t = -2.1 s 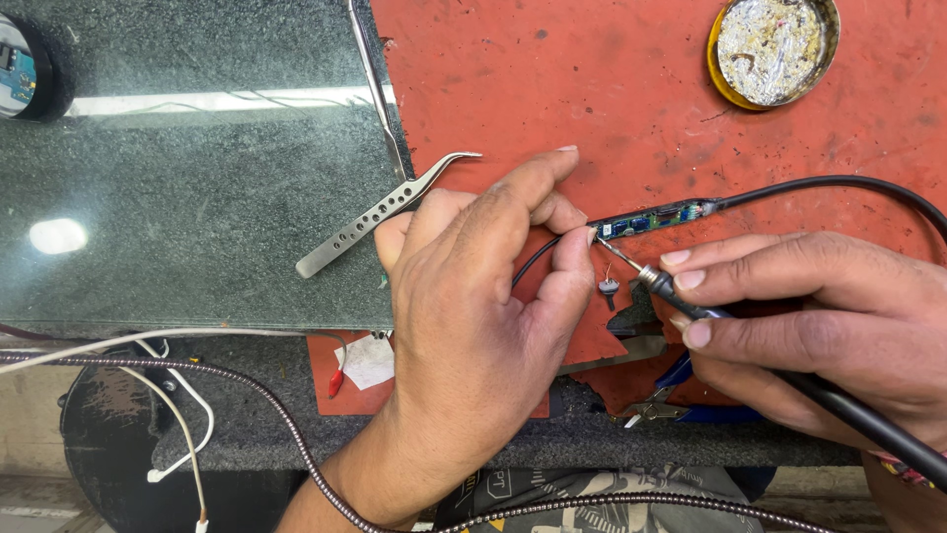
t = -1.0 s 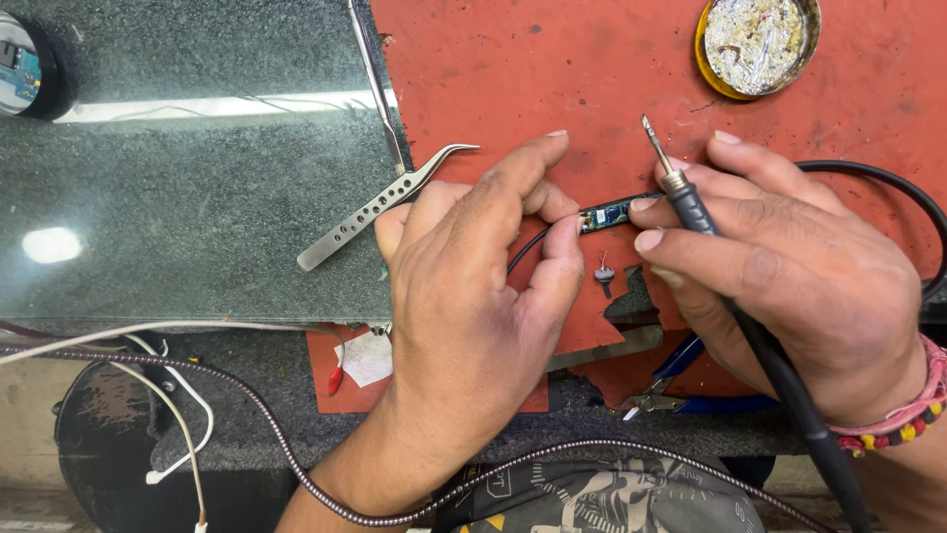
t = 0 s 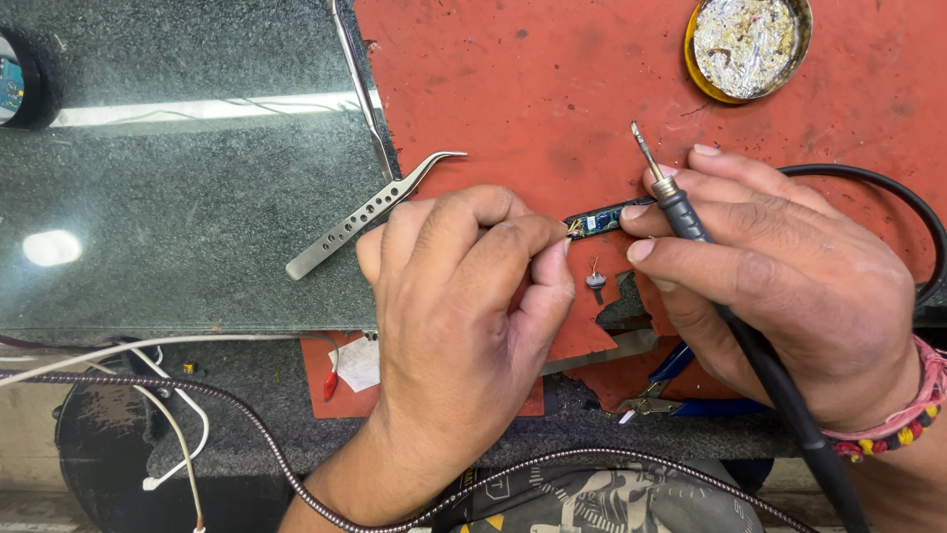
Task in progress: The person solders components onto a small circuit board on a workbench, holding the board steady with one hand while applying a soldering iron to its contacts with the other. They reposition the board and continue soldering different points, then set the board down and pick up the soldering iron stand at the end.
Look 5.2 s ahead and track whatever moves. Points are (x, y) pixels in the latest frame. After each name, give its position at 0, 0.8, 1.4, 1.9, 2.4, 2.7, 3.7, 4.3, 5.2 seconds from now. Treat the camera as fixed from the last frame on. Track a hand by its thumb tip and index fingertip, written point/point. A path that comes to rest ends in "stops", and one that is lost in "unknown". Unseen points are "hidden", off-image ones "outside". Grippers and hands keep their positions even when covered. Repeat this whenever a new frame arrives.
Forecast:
left hand: (563, 256)/(557, 238) (561, 284)/(572, 232) (553, 238)/(551, 193) (562, 234)/(562, 211) (554, 234)/(559, 208) (557, 238)/(561, 212) (551, 264)/(542, 240) (554, 260)/(548, 231) (549, 263)/(539, 246)

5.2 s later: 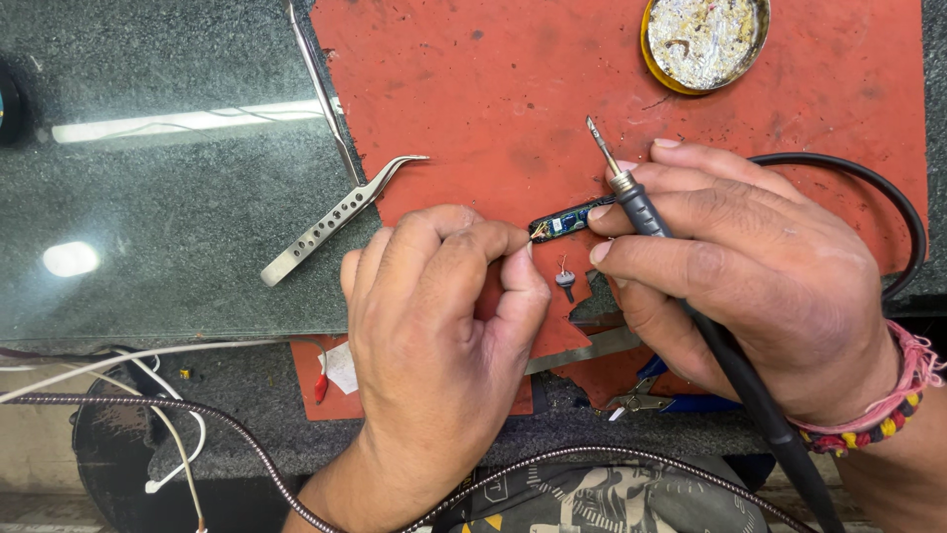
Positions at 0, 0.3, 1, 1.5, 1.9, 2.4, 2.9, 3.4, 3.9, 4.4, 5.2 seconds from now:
black soldering iron: (713, 330) (714, 332) (787, 376) (785, 354) (720, 263) (692, 243) (689, 240) (684, 243) (679, 243) stops
small circuit board with black neckband cable: (580, 218) (580, 218) (602, 211) (605, 209) (572, 212) (565, 206) (562, 206) (559, 206) stops
left hand: (527, 261)/(513, 244) (527, 259)/(518, 243) (531, 255)/(522, 240) (534, 251)/(525, 233) (533, 248)/(529, 229) (534, 244)/(525, 224) (533, 242)/(524, 227) (538, 240)/(524, 221) (528, 221)/(527, 198) (528, 208)/(519, 195) (533, 224)/(527, 203)
right hand: (612, 259)/(615, 244) (609, 262)/(617, 247) (655, 330)/(658, 309) (707, 342)/(691, 319) (609, 259)/(606, 195) (588, 222)/(598, 182) (590, 219)/(599, 184) (586, 225)/(598, 186) (583, 221)/(596, 190) stops

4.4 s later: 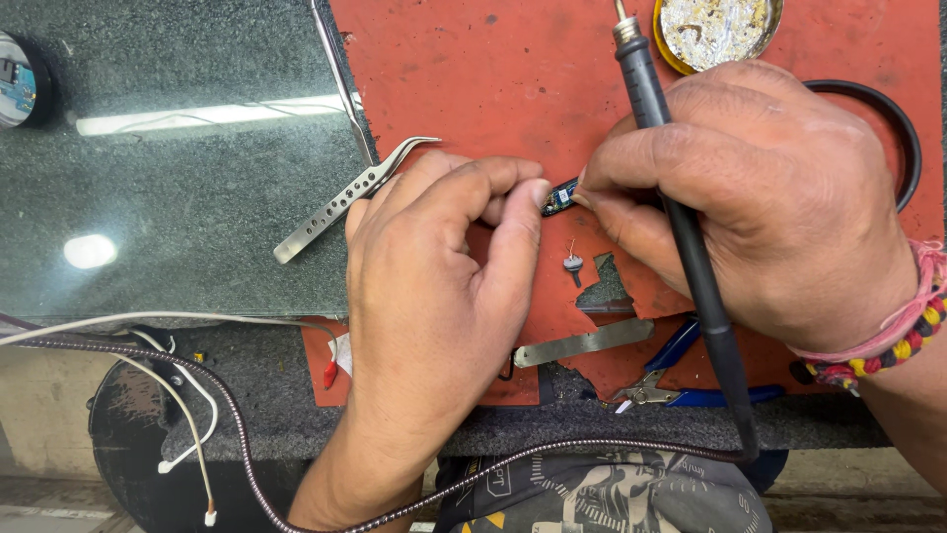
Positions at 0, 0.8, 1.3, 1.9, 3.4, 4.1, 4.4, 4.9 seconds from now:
black soldering iron: (687, 231) (685, 232) (681, 233) (681, 236) (687, 229) (823, 192) (800, 233) (787, 234)
small circuit board with black neckband cable: (565, 195) (564, 196) (562, 199) (559, 201) (560, 197) (601, 179) stops
left hand: (538, 195)/(530, 182) (543, 211)/(538, 191) (534, 220)/(537, 187) (530, 239)/(520, 217) (526, 237)/(525, 218) (540, 231)/(539, 209) (544, 227)/(539, 209) (536, 236)/(535, 216)
right hand: (596, 207)/(606, 176) (589, 210)/(607, 179) (588, 213)/(603, 181) (588, 211)/(606, 184) (590, 206)/(604, 174) (813, 244)/(701, 229) (750, 246)/(679, 226) (709, 256)/(710, 239)

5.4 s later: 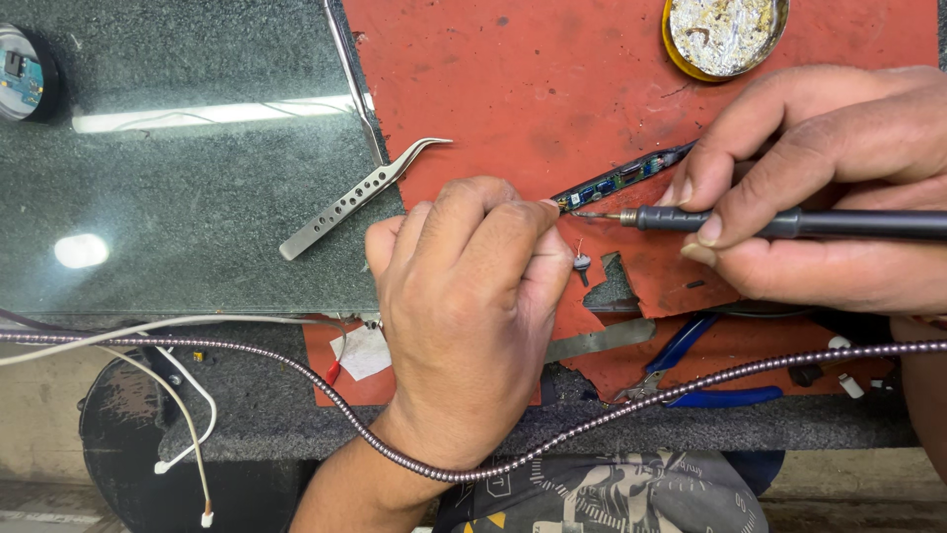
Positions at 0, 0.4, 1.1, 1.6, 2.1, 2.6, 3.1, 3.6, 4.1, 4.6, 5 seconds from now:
black soldering iron: (792, 224) (789, 220) (786, 217) (791, 213) (811, 173) (760, 214) (738, 211) (731, 218) (724, 222) (728, 217) (734, 213)
small circuit board with black neckband cable: (610, 182) (611, 181) (608, 181) (610, 174) (610, 171) (581, 179) (575, 181) stops
left hand: (552, 237)/(547, 218) (556, 239)/(549, 215) (556, 235)/(549, 218) (541, 232)/(540, 207) (550, 214)/(545, 199) (547, 211)/(534, 204) (536, 202)/(526, 189) (535, 227)/(530, 187) (528, 223)/(516, 200) (529, 217)/(521, 208) (528, 220)/(522, 215)
right hand: (705, 244)/(716, 233) (705, 242)/(708, 230) (702, 237)/(710, 232) (708, 233)/(711, 229) (718, 192)/(751, 171) (617, 172)/(620, 138) (606, 168)/(608, 144) (604, 168)/(608, 142) (600, 167)/(605, 142) (601, 169)/(608, 143) (610, 167)/(616, 148)

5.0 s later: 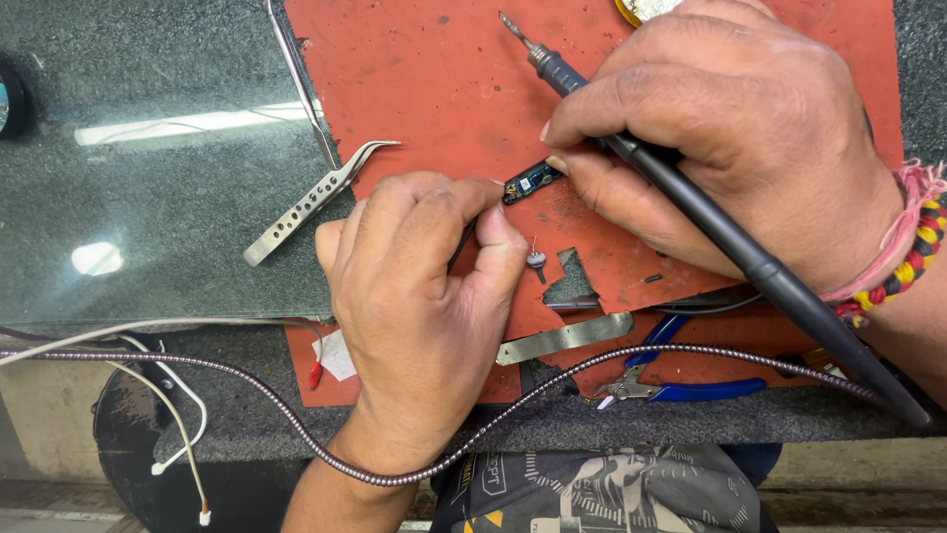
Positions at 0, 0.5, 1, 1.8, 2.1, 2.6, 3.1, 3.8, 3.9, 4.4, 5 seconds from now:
black soldering iron: (695, 204) (695, 203) (733, 184) (866, 14) (857, 3) (849, 17) (852, 10) (837, 154) (795, 267) (752, 276) (750, 264)
small circuit board with black neckband cable: (536, 178) (534, 176) (543, 170) (572, 161) (573, 160) (573, 157) (574, 158) stops
left hand: (496, 218)/(487, 213) (504, 216)/(498, 196) (509, 226)/(503, 188) (516, 220)/(512, 185) (518, 220)/(514, 185) (517, 217)/(514, 182) (520, 215)/(516, 182) (522, 215)/(521, 183) (523, 214)/(523, 182) (527, 223)/(526, 187) (526, 225)/(526, 181)
right hand: (573, 161)/(573, 142) (565, 157)/(569, 139) (576, 151)/(587, 112) (758, 12)/outside (744, 2)/outside (757, 22)/(771, 26) (754, 6)/(769, 0) (778, 191)/(811, 163) (718, 259)/(745, 238) (667, 261)/(677, 256) (670, 261)/(677, 256)

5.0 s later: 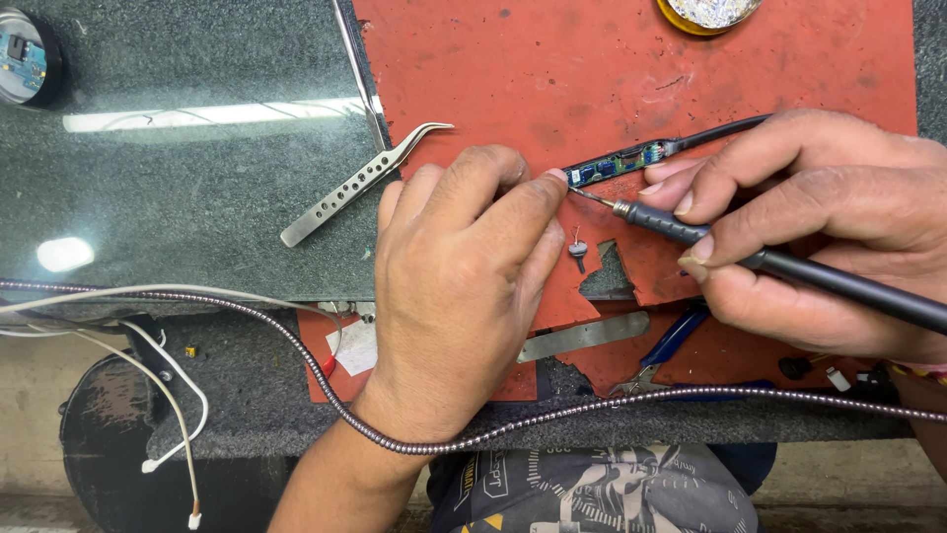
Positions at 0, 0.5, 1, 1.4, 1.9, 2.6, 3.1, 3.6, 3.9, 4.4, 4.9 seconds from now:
black soldering iron: (777, 264) (774, 258) (776, 263) (773, 267) (769, 263) (769, 261) (767, 260) (730, 223) (722, 211) (716, 211) (739, 211)
small circuit board with black neckband cable: (616, 164) (613, 164) (612, 168) (614, 170) (615, 169) (615, 168) (614, 168) (602, 175) stops
left hand: (558, 224)/(563, 180) (550, 235)/(556, 182) (530, 232)/(545, 191) (543, 233)/(565, 184) (541, 234)/(563, 184) (541, 231)/(558, 187) (539, 227)/(561, 188) (537, 218)/(556, 186) (546, 216)/(538, 177) (544, 211)/(532, 199) (542, 211)/(531, 200)
right hand: (698, 262)/(706, 256) (693, 260)/(703, 252) (695, 267)/(707, 257) (698, 271)/(705, 262) (693, 262)/(705, 256) (696, 261)/(709, 252) (708, 261)/(724, 247) (630, 190)/(645, 156) (625, 178)/(637, 151) (627, 184)/(634, 159) (635, 177)/(649, 152)

